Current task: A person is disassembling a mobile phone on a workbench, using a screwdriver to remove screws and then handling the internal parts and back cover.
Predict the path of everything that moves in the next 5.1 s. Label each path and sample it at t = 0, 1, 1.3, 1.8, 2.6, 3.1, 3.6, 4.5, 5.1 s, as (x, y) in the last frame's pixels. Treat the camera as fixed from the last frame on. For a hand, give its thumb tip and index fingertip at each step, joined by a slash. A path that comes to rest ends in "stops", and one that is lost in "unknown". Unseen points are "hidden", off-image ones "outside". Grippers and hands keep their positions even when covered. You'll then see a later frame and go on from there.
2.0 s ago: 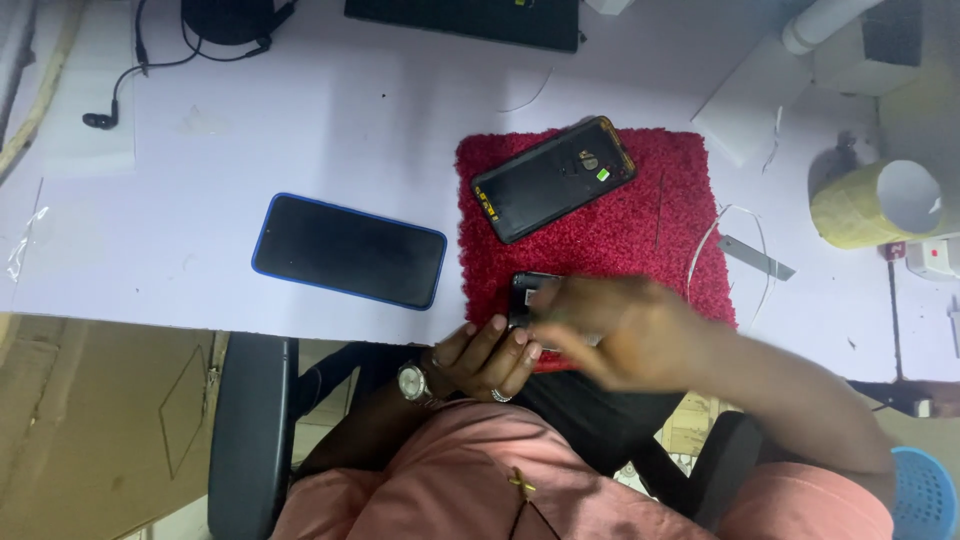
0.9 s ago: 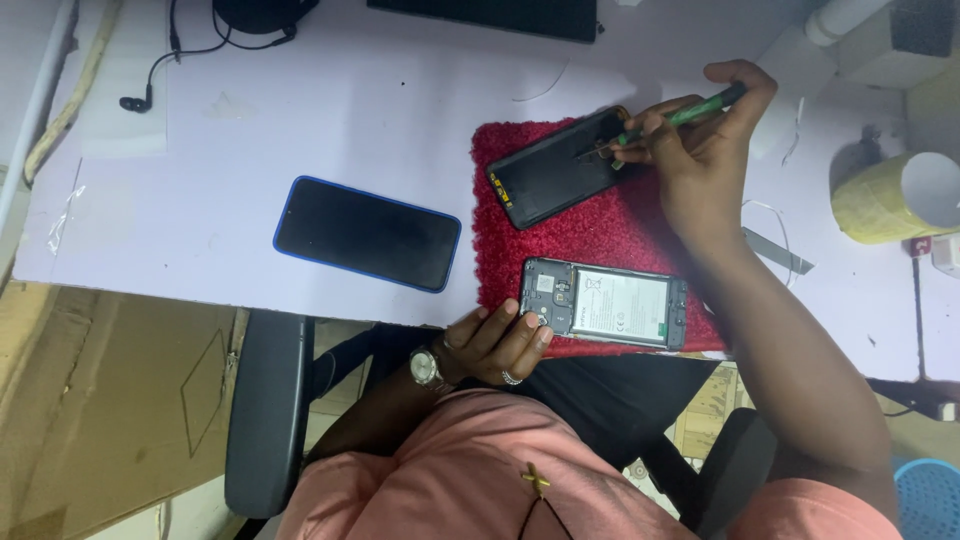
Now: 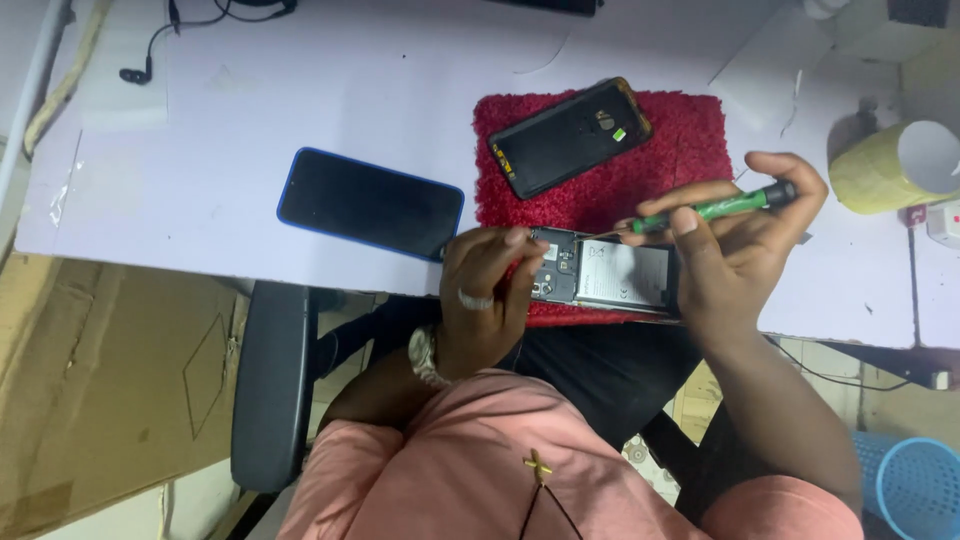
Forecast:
green precision screwdriver: (702, 212) (671, 220) (670, 221) (682, 222) (658, 195) (641, 197) (648, 201) (640, 225) (595, 229)
left hand: (530, 256)/(517, 236) (550, 249)/(513, 206) (549, 250)/(510, 209) (555, 282)/(491, 231) (571, 337)/(535, 314) (547, 318)/(540, 316) (550, 318)/(540, 317) (551, 307)/(540, 319) (516, 332)/(510, 349)
right hand: (679, 210)/(748, 173) (652, 220)/(711, 184) (649, 223)/(705, 189) (659, 223)/(724, 188) (625, 198)/(712, 163) (608, 204)/(685, 167) (614, 206)/(701, 171) (609, 232)/(667, 203) (569, 243)/(575, 216)

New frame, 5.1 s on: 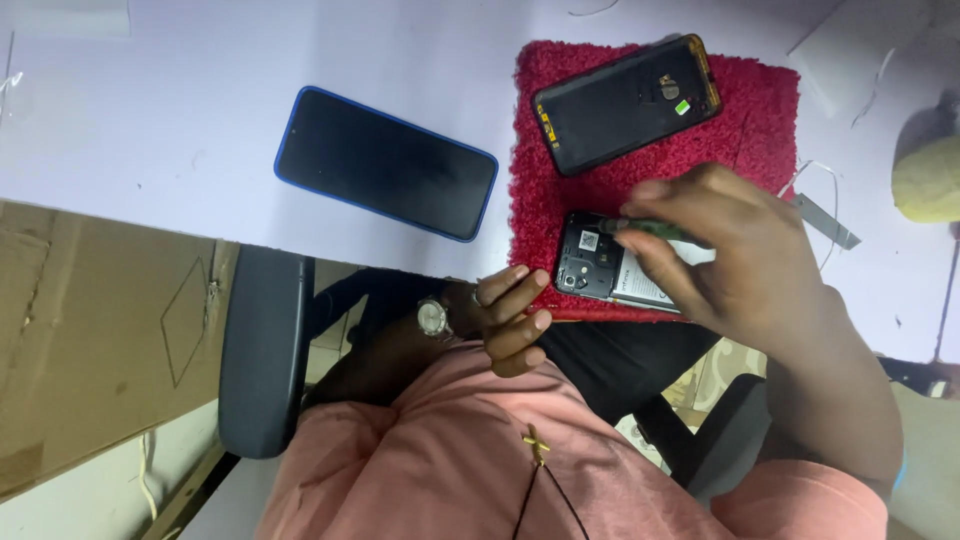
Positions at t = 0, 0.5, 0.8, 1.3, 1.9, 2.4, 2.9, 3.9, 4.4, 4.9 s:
green precision screwdriver: (654, 229) (658, 195) (656, 199) (665, 195) (654, 201) (689, 193) (795, 104) (803, 121) (798, 118) (789, 117)
black phone back cover: (626, 105) (626, 105) (626, 105) (626, 105) (626, 105) (626, 105) (626, 105) (669, 100) (663, 100) (654, 103)
left hand: (538, 324)/(534, 348) (563, 325)/(560, 339) (567, 319)/(560, 328) (552, 302)/(532, 354) (557, 318)/(541, 353) (559, 321)/(552, 347) (589, 304)/(566, 326) (575, 316)/(581, 326) (574, 315)/(576, 324) (573, 317)/(569, 322)
right hand: (622, 243)/(631, 210) (622, 228)/(660, 152) (639, 225)/(645, 173) (630, 225)/(663, 162) (605, 232)/(656, 173) (635, 219)/(721, 114) (787, 138)/(810, 77) (780, 104)/(797, 106) (777, 97)/(789, 100) (770, 109)/(786, 100)

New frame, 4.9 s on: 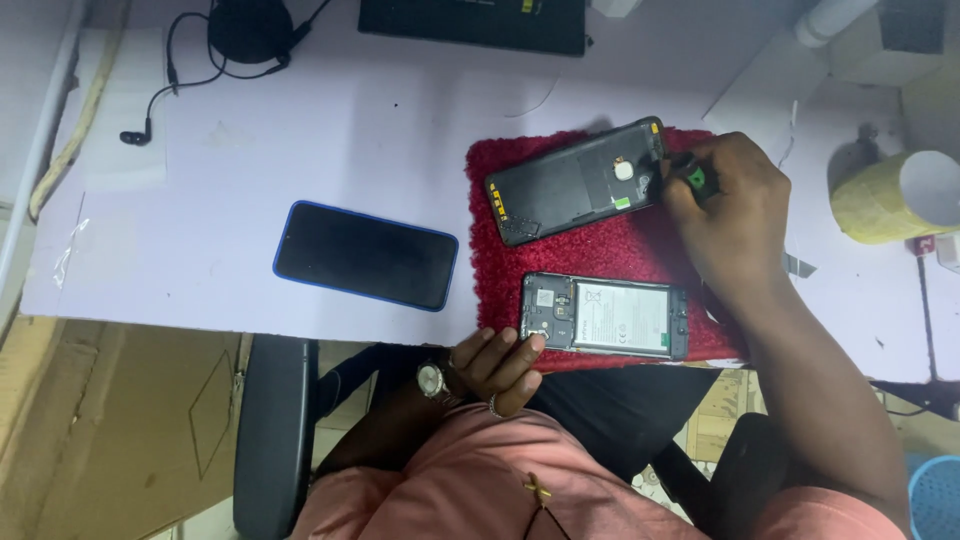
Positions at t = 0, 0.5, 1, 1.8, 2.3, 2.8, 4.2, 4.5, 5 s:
green precision screwdriver: (694, 177) (654, 163) (595, 178) (649, 235) (660, 326) (654, 327) (628, 336) (623, 331) (640, 331)
left hand: (542, 372)/(532, 377) (560, 357)/(532, 377) (557, 359)/(532, 377) (529, 397)/(490, 376) (553, 346)/(489, 331) (541, 337)/(490, 334) (574, 399)/(504, 354) (576, 380)/(501, 363) (579, 407)/(506, 348)
right hand: (678, 173)/(689, 164) (644, 163)/(673, 136) (604, 162)/(623, 145) (677, 228)/(698, 196) (701, 327)/(705, 302) (694, 329)/(697, 303) (651, 340)/(662, 303) (648, 336)/(657, 301) (671, 334)/(679, 299)

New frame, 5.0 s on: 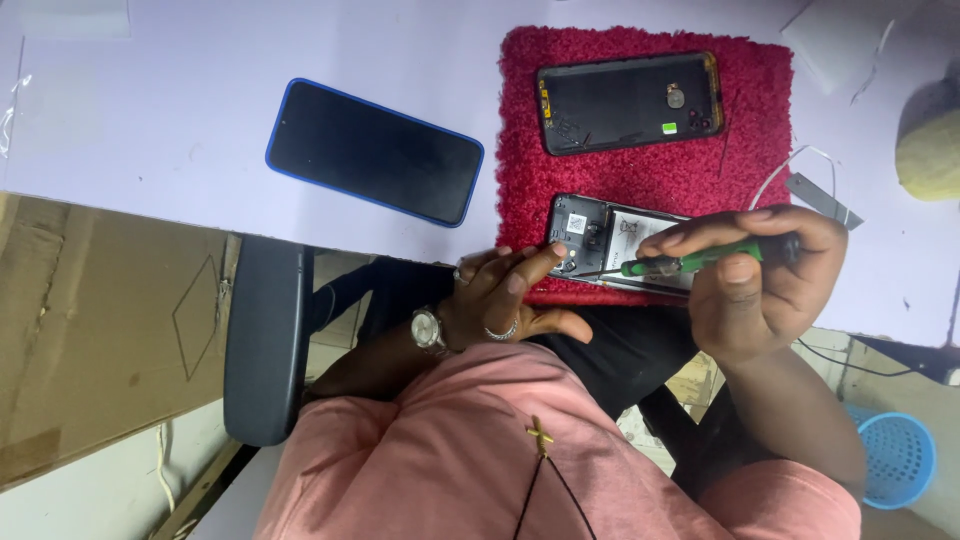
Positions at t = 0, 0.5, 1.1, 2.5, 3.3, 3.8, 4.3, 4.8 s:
green precision screwdriver: (702, 260) (686, 251) (783, 294) (609, 273) (607, 275) (583, 291) (646, 250) (704, 271)
left hand: (598, 339)/(536, 268) (604, 316)/(530, 281) (605, 314)/(528, 282) (589, 303)/(507, 293) (588, 304)/(513, 296) (587, 303)/(516, 297) (576, 302)/(520, 311) (545, 284)/(561, 270)
right hand: (743, 264)/(755, 226) (717, 252)/(732, 223) (721, 286)/(746, 279) (573, 276)/(568, 257) (574, 278)/(594, 274) (570, 289)/(569, 278) (613, 258)/(607, 239) (721, 283)/(737, 249)

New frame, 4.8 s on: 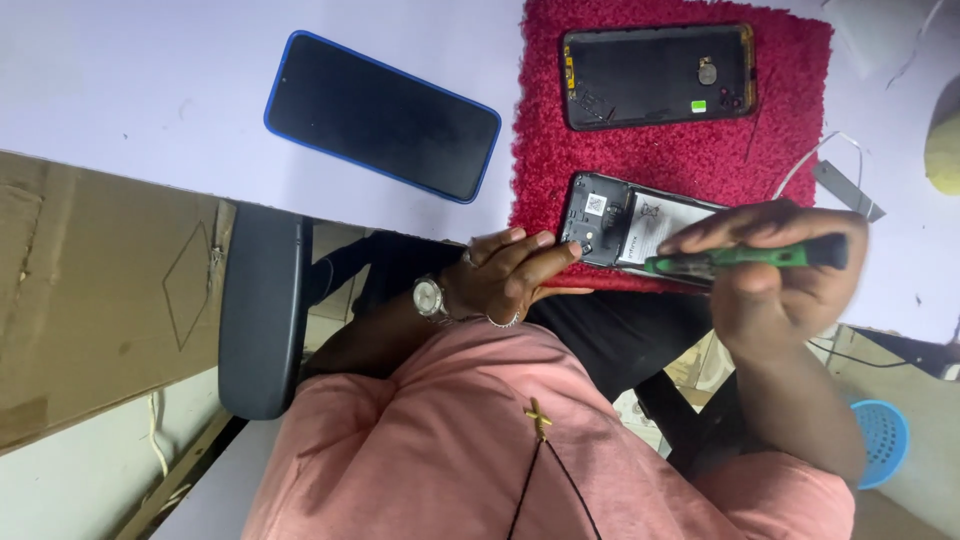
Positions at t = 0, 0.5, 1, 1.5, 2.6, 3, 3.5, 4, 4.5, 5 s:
green precision screwdriver: (732, 258) (707, 269) (708, 261) (708, 259) (687, 296) (641, 277) (641, 264) (637, 264) (632, 263) hidden
left hand: (556, 264)/(573, 250) (562, 268)/(524, 282) (581, 278)/(560, 262) (582, 264)/(526, 280) (590, 277)/(521, 289) (608, 302)/(573, 257) (548, 214)/(667, 166) (600, 222)/(571, 245) (588, 212)/(649, 201) (537, 196)/(641, 166)
right hand: (752, 271)/(769, 235) (723, 268)/(745, 252) (727, 259)/(748, 244) (728, 260)/(747, 244) (645, 305)/(783, 272) (607, 304)/(655, 287) (635, 291)/(634, 283) (636, 291)/(621, 286) (596, 297)/(639, 276) (611, 286)/(603, 278)

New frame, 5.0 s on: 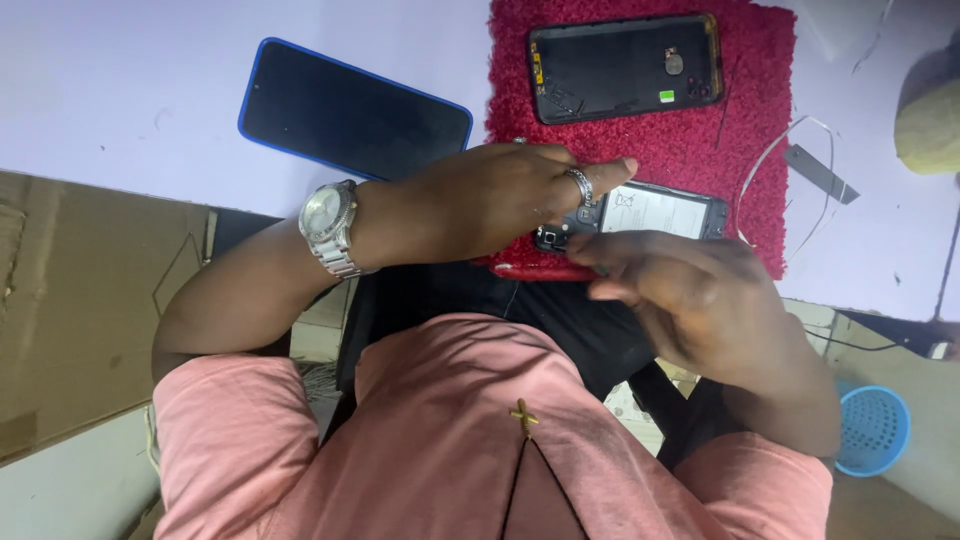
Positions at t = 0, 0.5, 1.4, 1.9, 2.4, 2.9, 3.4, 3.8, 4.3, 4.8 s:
green precision screwdriver: hidden hidden (727, 164) (669, 219) (665, 221) (657, 229) (712, 258) (705, 271) (762, 242) (769, 113)
opened phone with exposed battery: (633, 222) (633, 222) (655, 148) (584, 178) (590, 192) (591, 206) (604, 234) (606, 252) (605, 260) (600, 284)
left hand: (526, 200)/(624, 167) (552, 218)/(624, 173) (597, 204)/(537, 59) (573, 191)/(560, 120) (572, 202)/(564, 152) (577, 212)/(570, 167) (588, 240)/(585, 181) (589, 265)/(592, 201) (582, 260)/(585, 190) (589, 258)/(590, 230)
right hand: (599, 284)/(591, 277) (828, 269)/(838, 234) (635, 247)/(729, 137) (610, 225)/(640, 195) (608, 235)/(638, 213) (605, 248)/(615, 233) (657, 285)/(642, 284) (654, 305)/(658, 300) (715, 243)/(712, 261) (748, 120)/(734, 74)

